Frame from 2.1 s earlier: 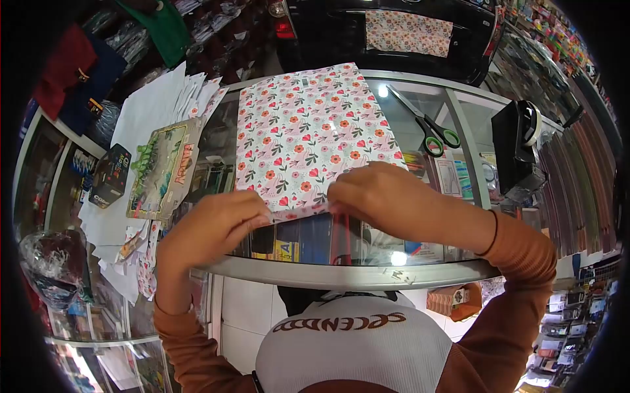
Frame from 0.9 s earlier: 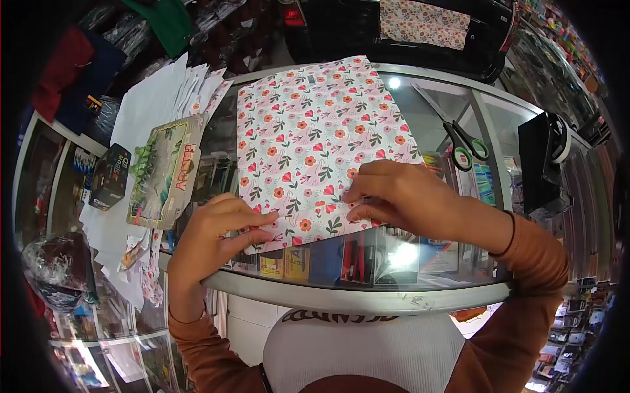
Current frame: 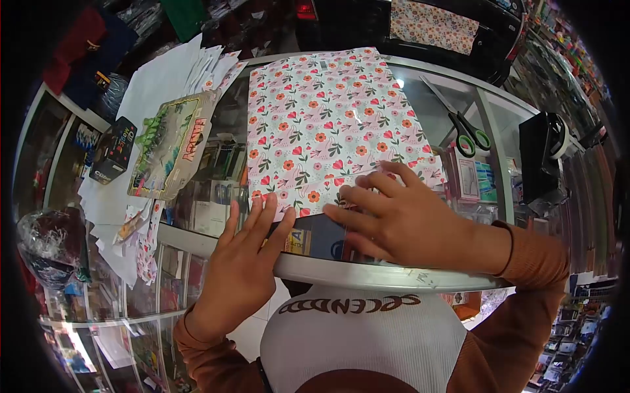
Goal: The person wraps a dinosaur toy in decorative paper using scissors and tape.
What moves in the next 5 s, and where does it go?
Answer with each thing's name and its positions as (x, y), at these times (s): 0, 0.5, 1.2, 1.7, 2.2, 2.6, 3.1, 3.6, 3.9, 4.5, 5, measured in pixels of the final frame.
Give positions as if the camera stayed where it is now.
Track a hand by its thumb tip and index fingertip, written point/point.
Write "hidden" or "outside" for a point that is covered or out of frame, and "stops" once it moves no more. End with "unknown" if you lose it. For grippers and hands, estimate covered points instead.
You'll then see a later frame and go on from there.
floral wrapping paper: (333, 131) (335, 129) (353, 130) (351, 124) (347, 129) (351, 124) (331, 130) (329, 128) (337, 124) (338, 127) (341, 129)
left hand: (268, 254)/(289, 211) (293, 237)/(285, 193) (400, 245)/(393, 223) (404, 256)/(399, 197) unknown
right hand: (352, 243)/(335, 212) (415, 200)/(405, 165) (450, 210)/(450, 184) (452, 204)/(442, 175) (451, 221)/(437, 191) (445, 233)/(436, 200) (393, 206)/(393, 194) (391, 204)/(379, 183) (393, 207)/(388, 192) (398, 210)/(394, 195) (407, 214)/(390, 204)

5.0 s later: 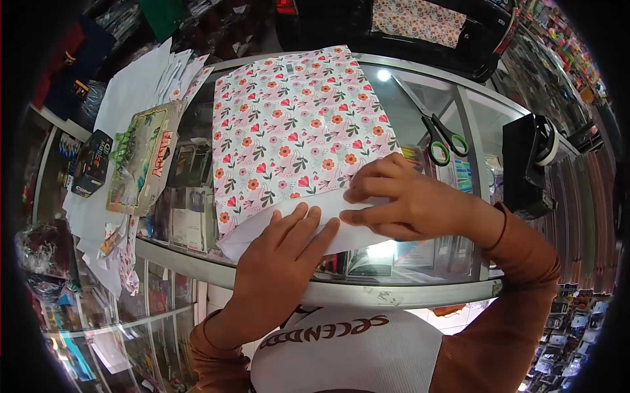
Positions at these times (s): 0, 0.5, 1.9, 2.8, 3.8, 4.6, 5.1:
floral wrapping paper: (299, 142) (302, 145) (278, 150) (267, 145) stops
left hand: (309, 257)/(332, 222) (312, 258)/(331, 221) (220, 262)/(212, 238) (238, 292)/(231, 251) (235, 288)/(222, 254) (232, 288)/(226, 253) (228, 287)/(236, 252)
right hand: (371, 229)/(352, 221) (369, 231)/(351, 213) (310, 235)/(311, 218) (277, 253)/(242, 247) (283, 262)/(246, 247) (281, 259)/(239, 242) (284, 264)/(247, 250)

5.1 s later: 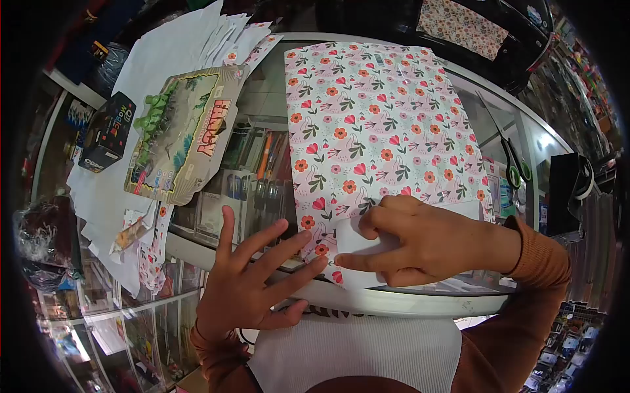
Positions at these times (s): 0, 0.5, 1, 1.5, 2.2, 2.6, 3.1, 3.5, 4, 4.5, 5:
floral wrapping paper: (380, 145) (381, 145) (383, 147) (385, 150) (402, 154) (395, 144) (387, 136) (389, 137) (388, 136) (394, 136) (398, 134)
left hand: (303, 300)/(323, 263) (308, 302)/(319, 269) (295, 300)/(316, 267) (290, 300)/(314, 263) (306, 225)/(307, 206) (312, 231)/(333, 191) (385, 228)/(403, 212) (379, 231)/(401, 227) (383, 234)/(409, 221) (411, 230)/(415, 213) (421, 218)/(433, 195)
right hand: (384, 277)/(349, 263) (366, 272)/(331, 245) (369, 254)/(344, 219) (365, 318)/(343, 279) (486, 242)/(486, 222) (469, 228)/(469, 207) (443, 215)/(447, 191) (434, 212)/(447, 187) (439, 217)/(445, 202) (474, 210)/(458, 190) (466, 214)/(462, 193)

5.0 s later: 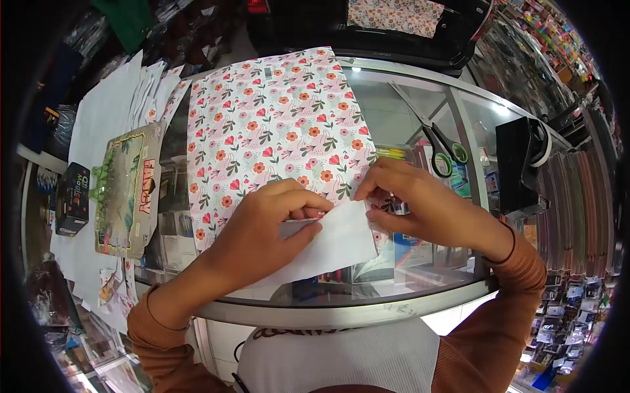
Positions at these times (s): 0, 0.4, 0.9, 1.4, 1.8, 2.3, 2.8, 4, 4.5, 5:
floral wrapping paper: (278, 157) (279, 150) (277, 152) (278, 151) (284, 154) (290, 151) (293, 150) (292, 146) (291, 148) (287, 153)
left hand: (317, 232)/(327, 207) (307, 230)/(322, 202) (319, 227)/(320, 207) (300, 252)/(328, 230) (330, 260)/(344, 242) (321, 260)/(346, 245) (319, 260)/(347, 248) (311, 260)/(348, 249) (310, 261)/(345, 242) (277, 260)/(284, 238)
right hand: (375, 216)/(364, 196) (367, 218)/(361, 199) (362, 218)/(358, 200) (369, 245)/(362, 226) (374, 251)/(369, 228) (385, 252)/(389, 230) (386, 249)/(386, 221) (394, 247)/(389, 232) (378, 253)/(382, 236) (361, 272)/(341, 245)

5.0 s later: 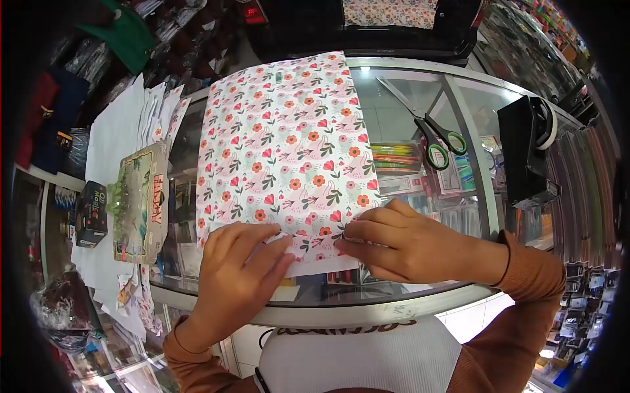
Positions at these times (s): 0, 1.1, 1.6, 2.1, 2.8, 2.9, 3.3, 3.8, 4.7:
floral wrapping paper: (285, 157) (285, 157) (288, 155) (291, 151) (293, 149) (296, 149) (302, 144) stops
left hand: (283, 261)/(287, 239) (299, 280)/(306, 251) (300, 281)/(305, 252) (310, 295)/(314, 244) (316, 294)/(309, 243) (316, 293)/(309, 243) (320, 294)/(308, 239) (314, 291)/(310, 236) (311, 289)/(310, 237)
right hand: (368, 271)/(345, 244) (382, 265)/(370, 235) (375, 276)/(343, 244) (375, 238)/(355, 205) (386, 241)/(346, 230) (383, 242)/(344, 228) (373, 246)/(342, 228) (352, 266)/(329, 225) (348, 263)/(326, 217)

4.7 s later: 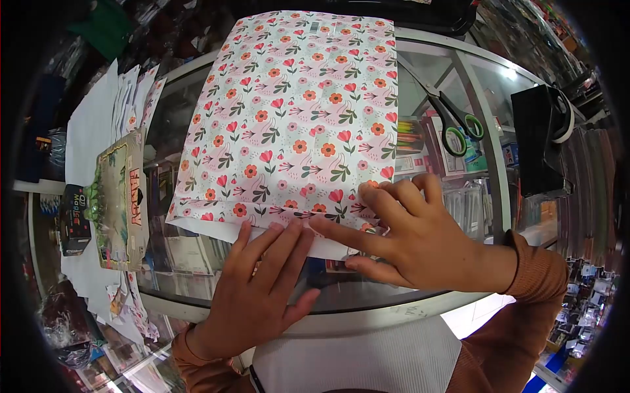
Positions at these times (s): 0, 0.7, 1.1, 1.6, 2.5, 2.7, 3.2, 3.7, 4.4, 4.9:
floral wrapping paper: (297, 122) (303, 119) (301, 121) (305, 121) (303, 134) (304, 138) (306, 134) (302, 123) (271, 142) (258, 146)
left hand: (310, 292)/(307, 237) (311, 290)/(305, 237) (312, 291)/(312, 236) (338, 312)/(339, 242) (351, 296)/(339, 236) (352, 295)/(339, 239) (355, 294)/(332, 237) (352, 298)/(338, 236) (324, 294)/(310, 241) (199, 261)/(186, 241)
right hand: (352, 266)/(326, 216) (338, 264)/(333, 213) (366, 232)/(347, 212) (394, 236)/(370, 219) (368, 239)/(342, 206) (356, 233)/(331, 209) (410, 218)/(397, 225) (353, 238)/(347, 199) (375, 221)/(344, 216) (280, 244)/(261, 230)

